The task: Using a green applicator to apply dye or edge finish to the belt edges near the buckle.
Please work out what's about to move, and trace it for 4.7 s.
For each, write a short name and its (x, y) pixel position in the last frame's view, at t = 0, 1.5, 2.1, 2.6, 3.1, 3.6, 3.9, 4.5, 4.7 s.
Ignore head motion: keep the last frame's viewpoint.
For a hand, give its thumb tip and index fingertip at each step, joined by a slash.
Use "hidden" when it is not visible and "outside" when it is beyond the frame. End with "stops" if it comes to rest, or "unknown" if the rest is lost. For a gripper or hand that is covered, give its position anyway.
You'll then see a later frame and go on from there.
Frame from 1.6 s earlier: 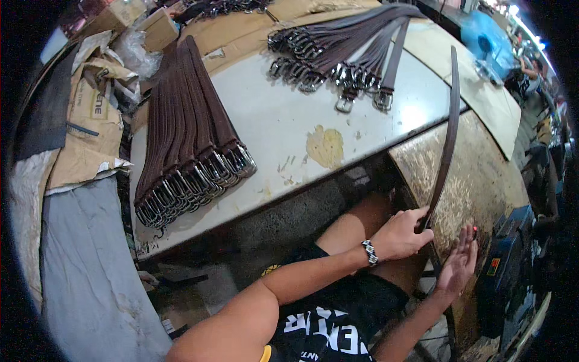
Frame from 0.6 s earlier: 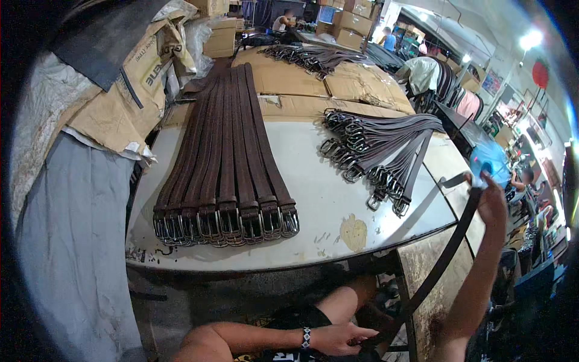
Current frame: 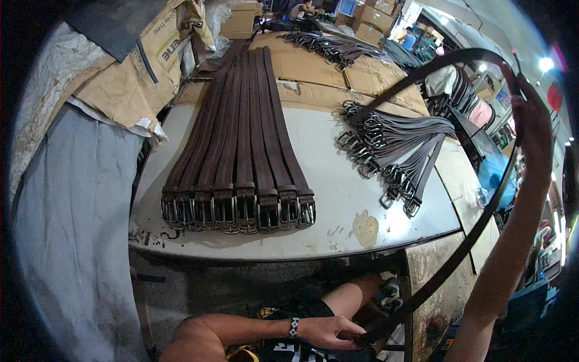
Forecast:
brown leather belt with metal buckle: (507, 176) (293, 172) (309, 144) (312, 139) (309, 150) (299, 129) (301, 139) stops
curved green stick with glowing tip: (518, 63) (383, 145) (424, 268) (421, 287) stops
left hand: (354, 348)/(371, 339) (309, 288)/(321, 275) (302, 197)/(308, 196) (301, 190)/(301, 187) (287, 207)/(285, 193) (293, 168)/(284, 159) (295, 169)/(290, 161) (301, 201)/(307, 182) (300, 213)/(308, 182)
right hand: (512, 90)/(514, 74) (384, 145)/(382, 142) (430, 272)/(427, 272) (428, 293)/(425, 292) stops

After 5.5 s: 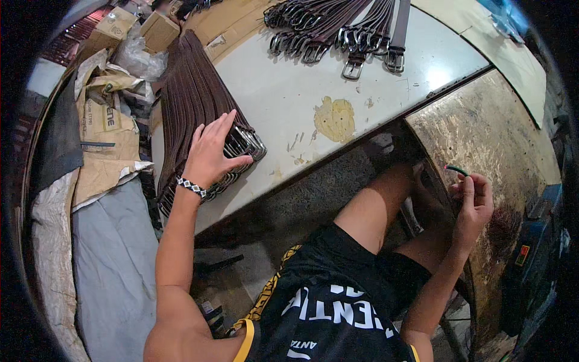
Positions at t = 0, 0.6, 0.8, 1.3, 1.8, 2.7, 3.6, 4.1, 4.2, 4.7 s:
brown leather belt with metal buckle: (401, 21) (401, 21) (401, 21) (401, 21) (401, 21) (401, 21) (401, 21) (401, 21) (401, 21) (411, 15)
left hand: (248, 161)/(233, 109) (198, 149)/(204, 121) (210, 142)/(217, 118) (168, 135)/(172, 117) (214, 158)/(206, 137) (223, 157)/(212, 141) (221, 147)/(207, 130) (244, 118)/(234, 106) (293, 81)/(282, 76) (397, 58)/(380, 45)

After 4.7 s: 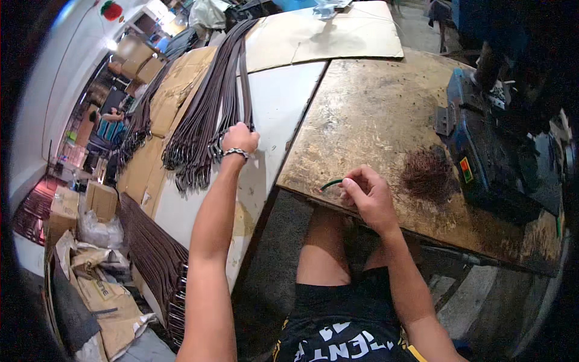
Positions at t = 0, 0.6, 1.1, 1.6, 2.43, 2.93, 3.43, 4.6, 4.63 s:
brown leather belt with metal buckle: (245, 89) (287, 116) (296, 119) (316, 150) (341, 171) (340, 176) (341, 178) (327, 148) (327, 148)
curved green stick with glowing tip: (333, 183) (341, 167) (368, 156) (466, 248) (397, 203) (365, 205) (365, 204) hidden hidden
left hand: (257, 134)/(242, 133) (323, 193)/(303, 169) (358, 200)/(326, 177) (325, 206)/(332, 208) (351, 221)/(351, 220) (342, 218)/(344, 218) (343, 217)/(344, 219) (393, 166)/(388, 158) (395, 161)/(391, 151)
right hand: (346, 179)/(347, 181) (357, 169)/(356, 170) (382, 157)/(379, 158) (472, 236)/(473, 235) (413, 200)/(411, 198) (377, 205)/(380, 203) (378, 205)/(380, 203) (379, 202)/(382, 200) (381, 201)/(384, 199)

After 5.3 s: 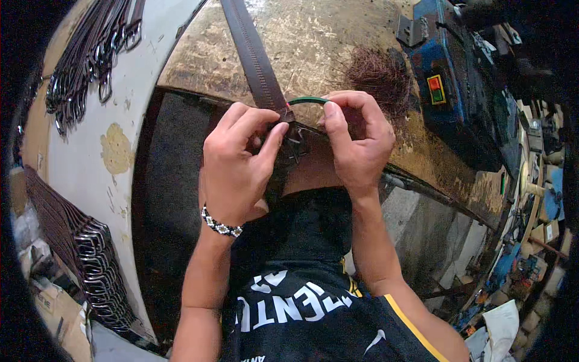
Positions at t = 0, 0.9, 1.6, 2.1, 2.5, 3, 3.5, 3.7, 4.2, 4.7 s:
brown leather belt with metal buckle: (252, 54) (252, 74) (258, 81) (259, 89) (260, 88) (258, 84) (256, 79) (260, 82) stops
curved green stick with glowing tip: (308, 100) (302, 103) (298, 125) (287, 129) (287, 128) (310, 120) (313, 121) (314, 122) (310, 123) (309, 123)
left hand: (279, 128)/(273, 119) (270, 122)/(266, 121) (255, 146)/(252, 146) (259, 147)/(257, 146) (259, 146)/(257, 145) (311, 63)/(304, 58) (291, 143)/(278, 147) (284, 138)/(280, 140) (280, 139)/(278, 140) (277, 139)/(273, 140)
right hand: (328, 105)/(331, 103) (323, 107)/(326, 105) (320, 126)/(323, 120) (309, 130)/(310, 122) (306, 130)/(309, 123) (318, 125)/(322, 118) (334, 126)/(338, 119) (331, 127)/(336, 120) stops

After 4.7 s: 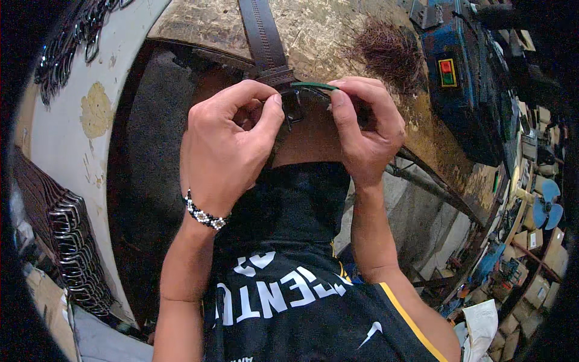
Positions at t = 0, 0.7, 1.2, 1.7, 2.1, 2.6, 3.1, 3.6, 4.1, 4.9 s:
brown leather belt with metal buckle: (263, 36) (250, 2) (244, 25) (230, 23) (227, 24) (224, 24) (225, 26) (225, 29) (225, 27) (222, 33)
curved green stick with glowing tip: (313, 84) (348, 79) (406, 157) (432, 156) (400, 104) (282, 45) (260, 50) (258, 53) (262, 50) (250, 59)
left hand: (275, 98)/(270, 100) (291, 32)/(238, 52) (261, 65)/(252, 74) (226, 74)/(218, 60) (226, 74)/(222, 72) (218, 69)/(216, 59) (226, 72)/(222, 66) (225, 72)/(220, 63) (233, 72)/(225, 66) (224, 75)/(218, 77)
right hand: (335, 91)/(341, 86) (375, 87)/(373, 82) (423, 154)/(422, 145) (447, 149)/(445, 146) (419, 102)/(416, 98) (311, 47)/(311, 40) (284, 50)/(289, 47) (280, 54)/(285, 50) (286, 51)/(290, 48) (271, 59)/(278, 52)

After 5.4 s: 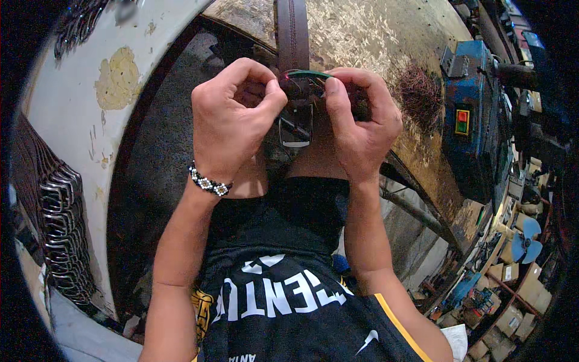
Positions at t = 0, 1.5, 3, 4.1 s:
brown leather belt with metal buckle: (292, 40) (301, 5) (291, 37) (291, 42)
curved green stick with glowing tip: (308, 72) (353, 58) (331, 83) (312, 83)
left hand: (275, 82)/(271, 82) (323, 36)/(292, 37) (275, 99)/(274, 95) (260, 98)/(255, 95)
right hand: (332, 80)/(336, 75) (376, 70)/(372, 72) (355, 88)/(354, 84) (338, 89)/(340, 83)

